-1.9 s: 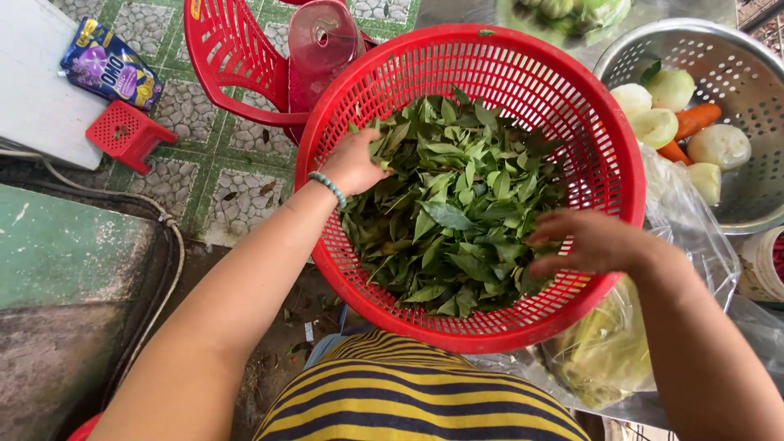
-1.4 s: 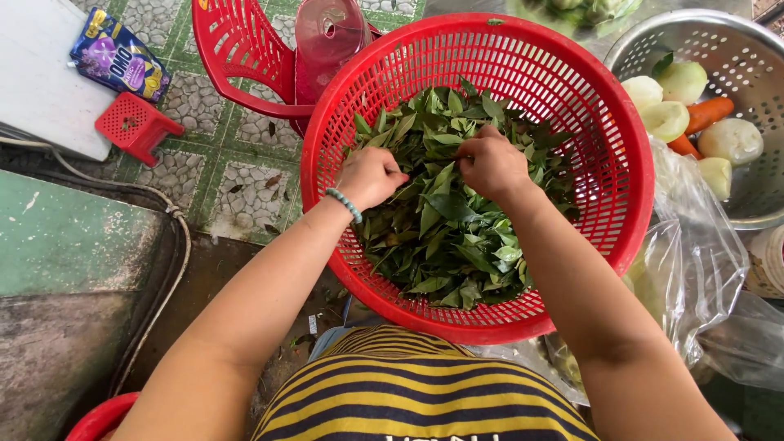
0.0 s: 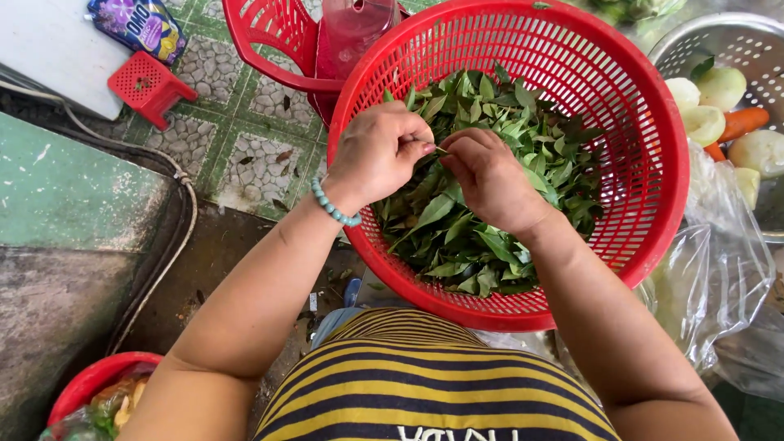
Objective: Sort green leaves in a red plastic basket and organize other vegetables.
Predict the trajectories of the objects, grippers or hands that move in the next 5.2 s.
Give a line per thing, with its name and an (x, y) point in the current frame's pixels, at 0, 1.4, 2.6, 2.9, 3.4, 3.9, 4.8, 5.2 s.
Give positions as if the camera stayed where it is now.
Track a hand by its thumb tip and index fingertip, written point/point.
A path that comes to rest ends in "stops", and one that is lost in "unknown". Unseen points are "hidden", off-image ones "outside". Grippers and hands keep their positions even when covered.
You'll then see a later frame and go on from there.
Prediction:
left hand: (430, 147)/(422, 145) (222, 131)/(217, 132) (396, 192)/(406, 188) (241, 159)/(209, 105) (303, 134)/(288, 116) (493, 210)/(496, 187) (499, 263)/(522, 246) (504, 237)/(494, 234)
right hand: (447, 160)/(447, 151) (558, 132)/(561, 134) (595, 121)/(587, 127) (389, 240)/(370, 218) (567, 245)/(566, 224) (569, 224)/(570, 221) (591, 163)/(580, 149) (596, 246)/(578, 245)

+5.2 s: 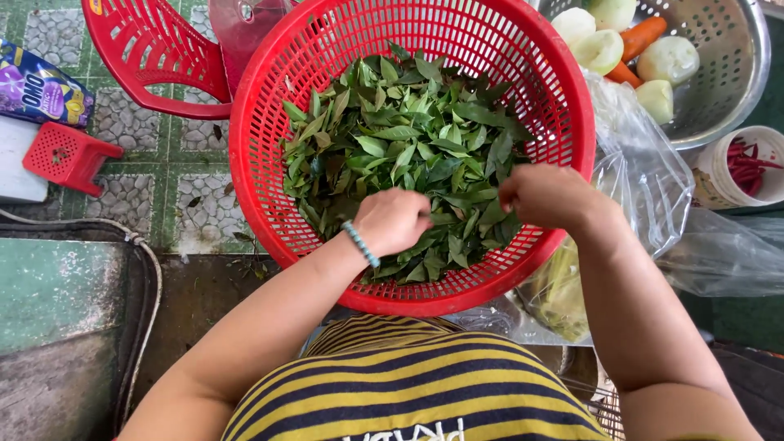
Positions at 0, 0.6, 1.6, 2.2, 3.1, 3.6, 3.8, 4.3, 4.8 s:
pile of green leaves: (404, 162) (404, 162) (385, 193) (383, 174) stops
withered pale leaf: hidden hidden hidden hidden hidden (313, 192) (301, 183) (309, 193) (295, 189)
left hand: (431, 223)/(422, 222) (404, 184)/(402, 189) (269, 230)/(220, 203) (340, 231)/(332, 227) (321, 216)/(324, 212) (311, 212)/(296, 166) (300, 210)/(276, 163) (310, 219)/(288, 188) (288, 205)/(282, 201)
right hand: (518, 207)/(503, 210) (511, 175)/(494, 165) (419, 259)/(382, 238) (385, 166)/(371, 155) (414, 133)/(402, 106) (364, 191)/(353, 183) (376, 220)/(379, 213) (372, 222)/(376, 209) (375, 187)/(372, 183)

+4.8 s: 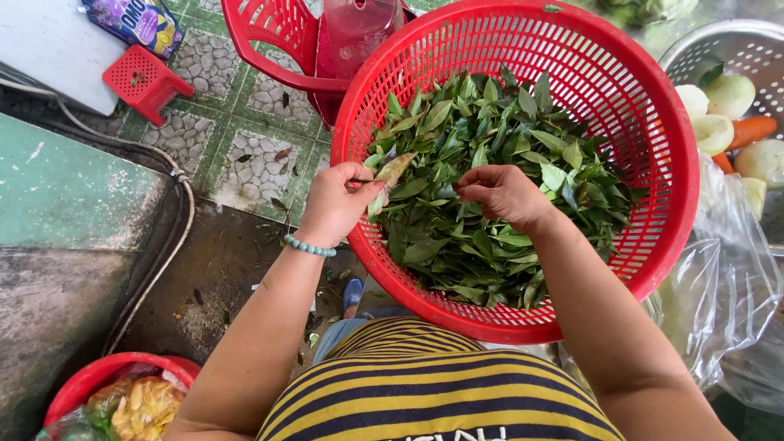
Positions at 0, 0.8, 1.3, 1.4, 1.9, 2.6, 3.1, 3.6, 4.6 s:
pile of green leaves: (500, 186) (500, 186) (500, 186) (500, 186) (493, 173) (494, 185) (494, 185) (494, 185) (475, 194)
glossy green leaf: hidden hidden hidden hidden hidden hidden (404, 197) (344, 191) hidden
left hand: (380, 188)/(375, 182) (278, 185)/(266, 182) (423, 210)/(416, 200) (440, 232)/(433, 220) (368, 204)/(344, 151) (420, 242)/(420, 240) (387, 214)/(384, 202) (334, 189)/(348, 180) (369, 243)/(342, 194)
right hand: (462, 195)/(459, 190) (396, 205)/(387, 197) (460, 273)/(466, 252) (486, 252)/(484, 243) (467, 264)/(429, 251) (507, 222)/(506, 178) (473, 194)/(475, 181) (410, 211)/(398, 188) (445, 218)/(424, 186)

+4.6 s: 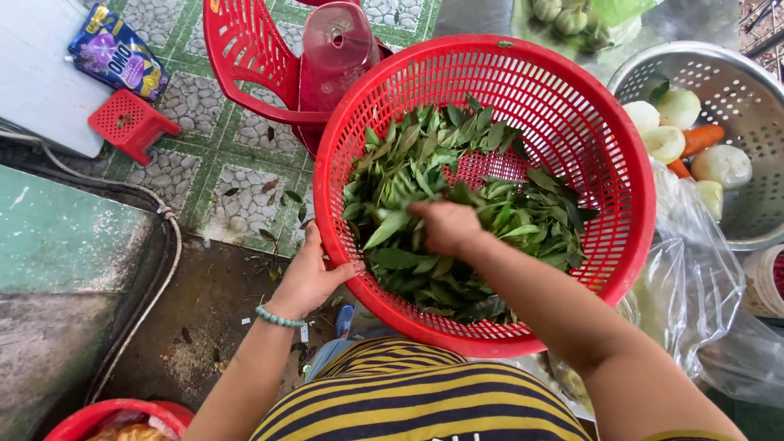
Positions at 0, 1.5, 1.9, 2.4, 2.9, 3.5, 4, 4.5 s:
left hand: (359, 267)/(331, 220) (364, 265)/(328, 224) (370, 258)/(316, 212) (355, 245)/(317, 211) stops
right hand: (432, 238)/(410, 208) (440, 184)/(438, 180) (398, 166)/(393, 169) (400, 171)/(423, 139) (509, 197)/(501, 190) (582, 184)/(570, 179) (558, 168)/(555, 160) (544, 196)/(549, 190)

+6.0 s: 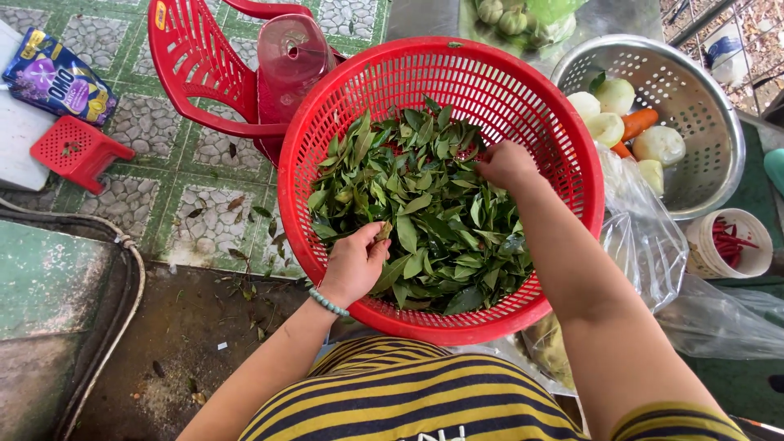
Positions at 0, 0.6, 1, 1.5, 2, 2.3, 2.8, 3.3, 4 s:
pile of green leaves: (420, 208) (420, 208) (421, 220) (430, 206) (430, 206) (430, 212) (437, 210) (426, 212) (448, 215)
small yellowish leaf: (383, 230) (378, 234) (379, 241) (296, 201) hidden hidden hidden hidden hidden
left hand: (387, 240)/(385, 225) (381, 243)/(381, 233) (381, 249)/(381, 237) (310, 218)/(304, 201) (196, 318)/(189, 320) (232, 261)/(221, 254) (315, 233)/(302, 216) (309, 235)/(280, 210) (422, 149)/(413, 150)
right hand: (479, 170)/(485, 166) (484, 138)/(479, 137) (396, 149)/(412, 158) (366, 127)/(354, 129) (396, 192)/(387, 172) (474, 201)/(501, 185) (403, 302)/(376, 284) (407, 291)/(387, 281) (413, 309)/(382, 294)

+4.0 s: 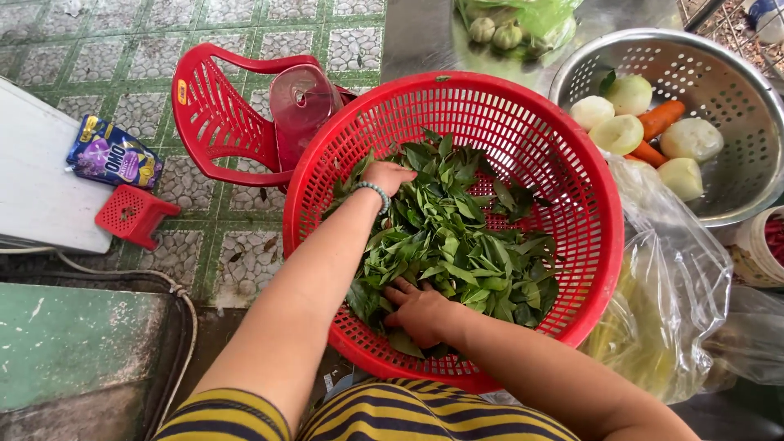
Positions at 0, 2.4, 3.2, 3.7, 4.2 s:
left hand: (415, 175)/(407, 175) outside unknown

